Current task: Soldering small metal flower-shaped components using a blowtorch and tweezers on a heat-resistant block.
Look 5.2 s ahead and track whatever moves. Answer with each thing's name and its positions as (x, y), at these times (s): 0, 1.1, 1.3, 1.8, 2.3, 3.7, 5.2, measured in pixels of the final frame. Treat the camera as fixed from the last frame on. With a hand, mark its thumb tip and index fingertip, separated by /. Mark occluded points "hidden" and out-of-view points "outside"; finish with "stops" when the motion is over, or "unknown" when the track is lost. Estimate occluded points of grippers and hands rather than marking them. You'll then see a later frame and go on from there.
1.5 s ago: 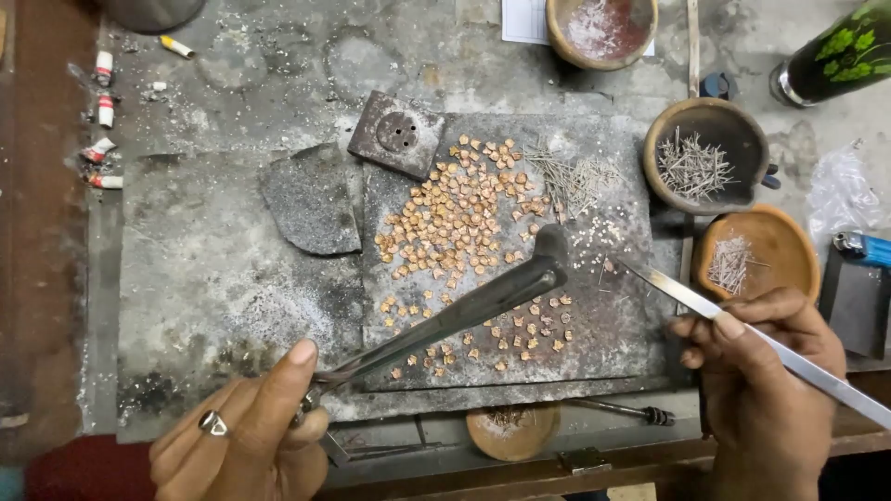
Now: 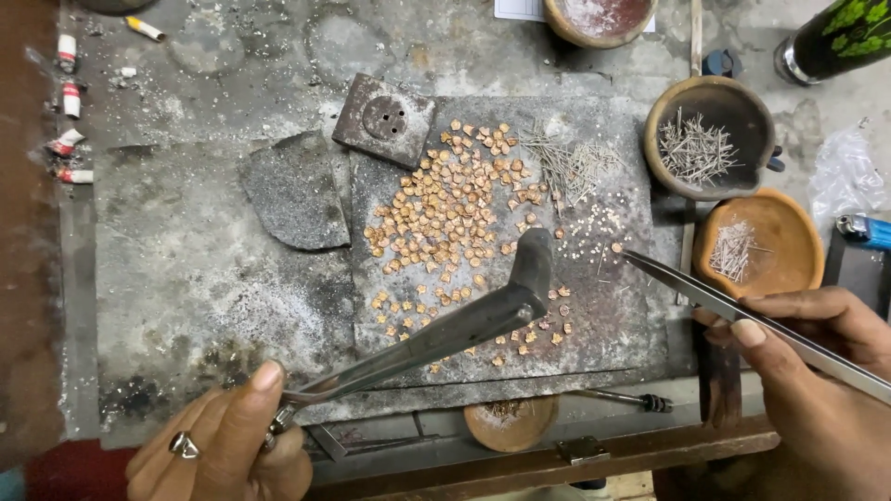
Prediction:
metal blowtorch: (425, 344) (480, 354) (487, 336) (490, 323) (495, 324) (498, 325) (501, 381)
long steel tweezers: (759, 324) (752, 321) (748, 337) (726, 355) (725, 353) (727, 357) (715, 399)
left hand: (269, 418)/(266, 377) (339, 414)/(336, 365) (361, 396)/(352, 350) (373, 387)/(371, 340) (377, 372)/(385, 338) (382, 377)/(385, 339) (371, 413)/(375, 373)
right hand: (738, 318)/(757, 315) (754, 338)/(750, 320) (741, 353)/(748, 339) (678, 342)/(694, 331) (674, 331)/(689, 324) (667, 337)/(689, 323) (688, 398)/(701, 384)

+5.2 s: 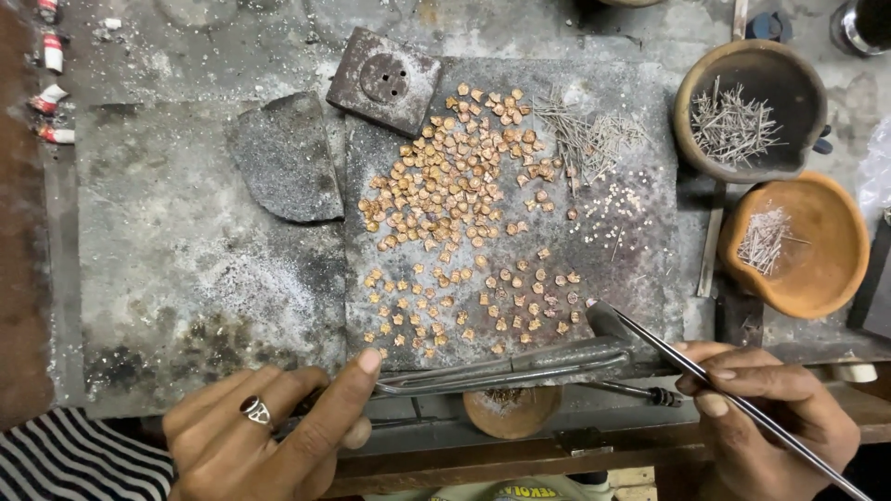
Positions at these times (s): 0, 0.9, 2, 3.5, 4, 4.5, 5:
metal blowtorch: (504, 372) (507, 374) (500, 374) (448, 335) (485, 328) (486, 331) (518, 345)
long steel tweezers: (738, 401) (736, 401) (740, 404) (780, 169) (770, 334) (765, 375) (780, 407)
left hand: (362, 399)/(367, 356) (370, 403)/(372, 357) (345, 403)/(354, 359) (292, 404)/(282, 344) (340, 391)/(336, 337) (349, 391)/(338, 341) (378, 399)/(376, 346)
right hand: (707, 398)/(722, 383) (706, 397)/(720, 384) (703, 396)/(715, 379) (755, 155)/(785, 172) (760, 319)/(766, 324) (727, 357)/(753, 357) (741, 407)/(751, 396)

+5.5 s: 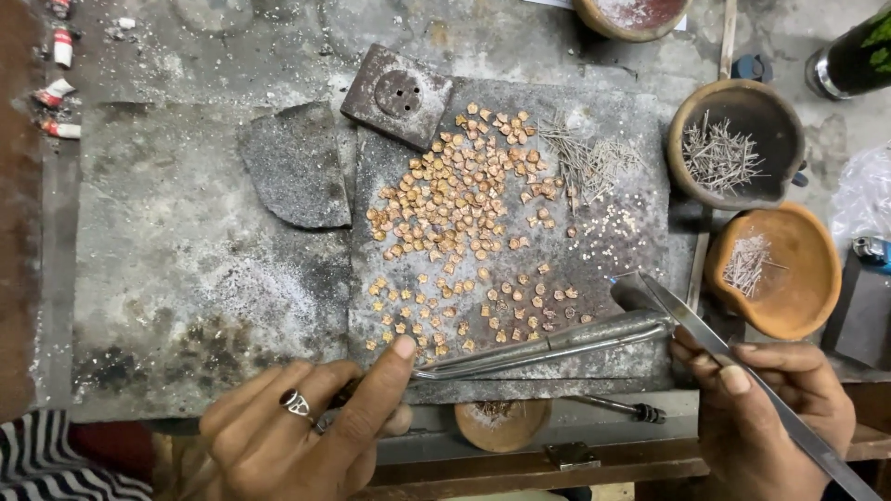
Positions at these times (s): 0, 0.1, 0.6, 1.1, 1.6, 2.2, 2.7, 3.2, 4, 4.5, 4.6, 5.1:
metal blowtorch: (540, 349) (541, 349) (543, 345) (544, 346) (488, 360) (500, 408) (507, 401) (512, 397) (515, 394) (516, 396) (516, 397) (439, 369)
long steel tweezers: (759, 390) (759, 388) (751, 374) (749, 371) (760, 401) (720, 418) stops
left hand: (413, 390)/(410, 349) (407, 380)/(408, 349) (407, 378)/(416, 346) (415, 385)/(416, 347) (313, 400)/(322, 359) (343, 400)/(353, 382) (362, 398)/(363, 382) (389, 404)/(373, 382) (392, 404)/(376, 382) (385, 396)/(375, 381) (384, 399)/(373, 383) (248, 406)/(246, 354)
right hand: (727, 364)/(744, 360) (728, 364)/(742, 356) (729, 363)/(740, 349) (727, 360)/(738, 350) (741, 387)/(751, 373) (702, 410)/(715, 402) (705, 427)/(716, 408) (701, 433)/(714, 417) (696, 427)/(709, 411) (695, 427)/(707, 410) (694, 426)/(707, 411) (701, 423)/(716, 412)

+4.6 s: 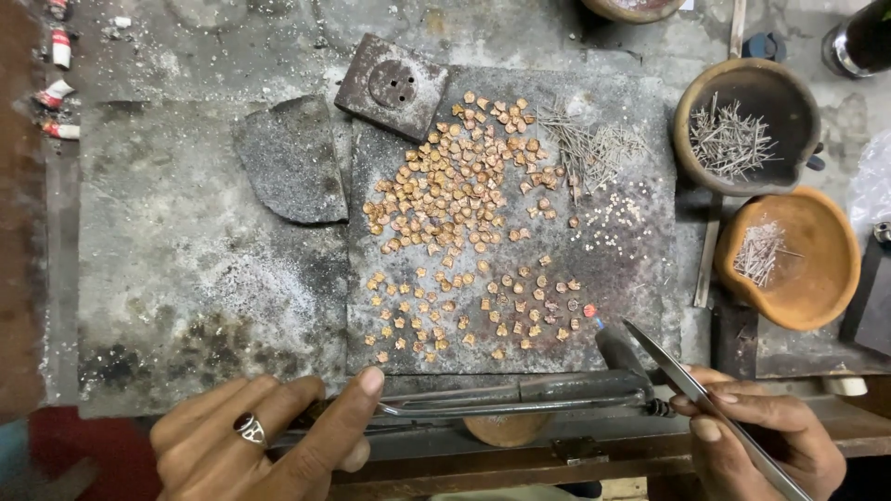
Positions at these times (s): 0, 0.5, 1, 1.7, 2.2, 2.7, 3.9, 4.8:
metal blowtorch: (515, 394) (437, 367) (426, 328) (434, 333) (478, 345) (482, 325) (505, 305) (509, 309)
long steel tweezers: (717, 412) (723, 414) (763, 355) (788, 328) (782, 373) (757, 370) (758, 348) (753, 344)
left hand: (382, 397)/(369, 381) (246, 405)/(241, 353) (250, 401)/(239, 343) (258, 381)/(272, 349) (325, 391)/(334, 345) (344, 383)/(349, 334) (371, 362)/(381, 320) (381, 363)/(385, 324)
right hand: (703, 422)/(716, 407) (711, 419)/(726, 408) (715, 347)/(736, 319) (776, 343)/(782, 312) (759, 382)/(744, 346) (708, 340)/(730, 333) (704, 315)/(719, 301) (703, 314)/(717, 301)

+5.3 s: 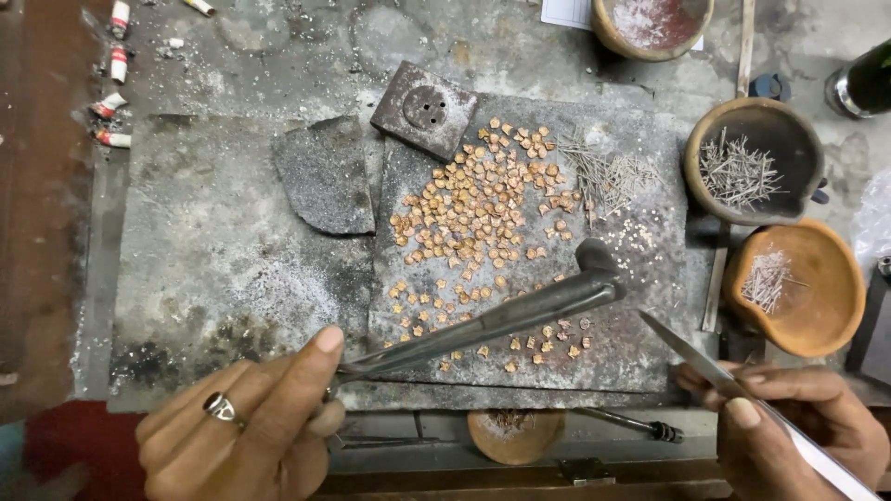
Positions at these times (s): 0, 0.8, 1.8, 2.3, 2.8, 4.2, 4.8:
metal blowtorch: (483, 328) (492, 391) (504, 390) (529, 379) (533, 371) (524, 375) (438, 344)
long steel tweezers: (755, 406) (736, 421) (737, 416) (737, 412) (735, 413) (742, 420) (765, 482)
left hand: (321, 365)/(333, 336) (350, 402)/(354, 373) (365, 403)/(370, 373) (402, 402)/(401, 364) (401, 404)/(400, 363) (371, 397)/(371, 358) (233, 390)/(255, 346)
right hand: (739, 406)/(757, 391) (717, 419)/(729, 407) (716, 402)/(732, 397) (717, 400)/(738, 401) (712, 403)/(736, 402) (713, 405)/(738, 402) (732, 497)/(734, 461)

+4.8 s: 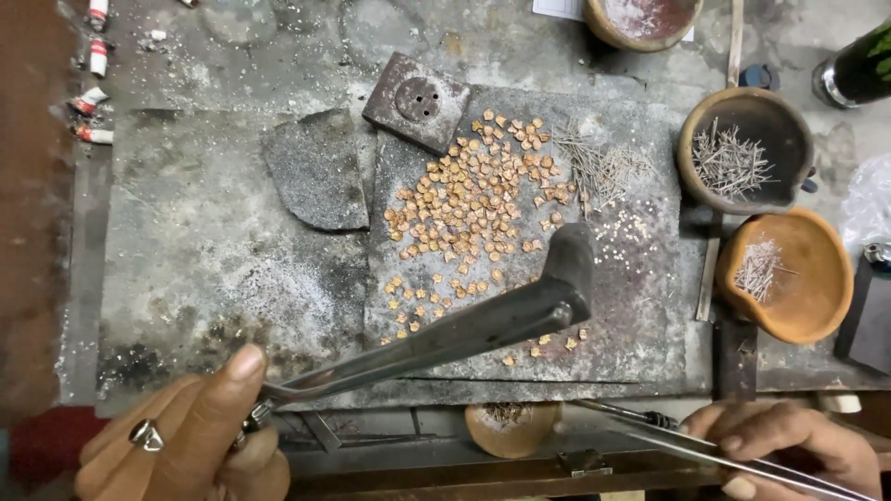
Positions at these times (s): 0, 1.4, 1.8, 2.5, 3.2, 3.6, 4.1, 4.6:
metal blowtorch: (434, 342) (498, 333) (516, 324) (520, 322) (520, 327) (522, 327) (453, 330) (490, 382)
long steel tweezers: (759, 470) (767, 357) (765, 347) (765, 346) (768, 349) (766, 347) (768, 386) (734, 395)
thin metal pin: hidden hidden hidden hidden hidden hidden (617, 277) (605, 298)
left hand: (226, 394)/(248, 349) (357, 376)/(366, 335) (387, 374)/(394, 327) (394, 368)/(399, 325) (394, 379)/(403, 329) (396, 380)/(401, 328) (264, 379)/(297, 343) (335, 397)/(349, 372)
right hand: (726, 486)/(728, 451) (720, 328)/(737, 323) (720, 321)/(732, 313) (716, 318)/(731, 311) (719, 319)/(731, 312) (719, 321)/(731, 311) (728, 353)/(742, 342) (710, 378)/(727, 379)

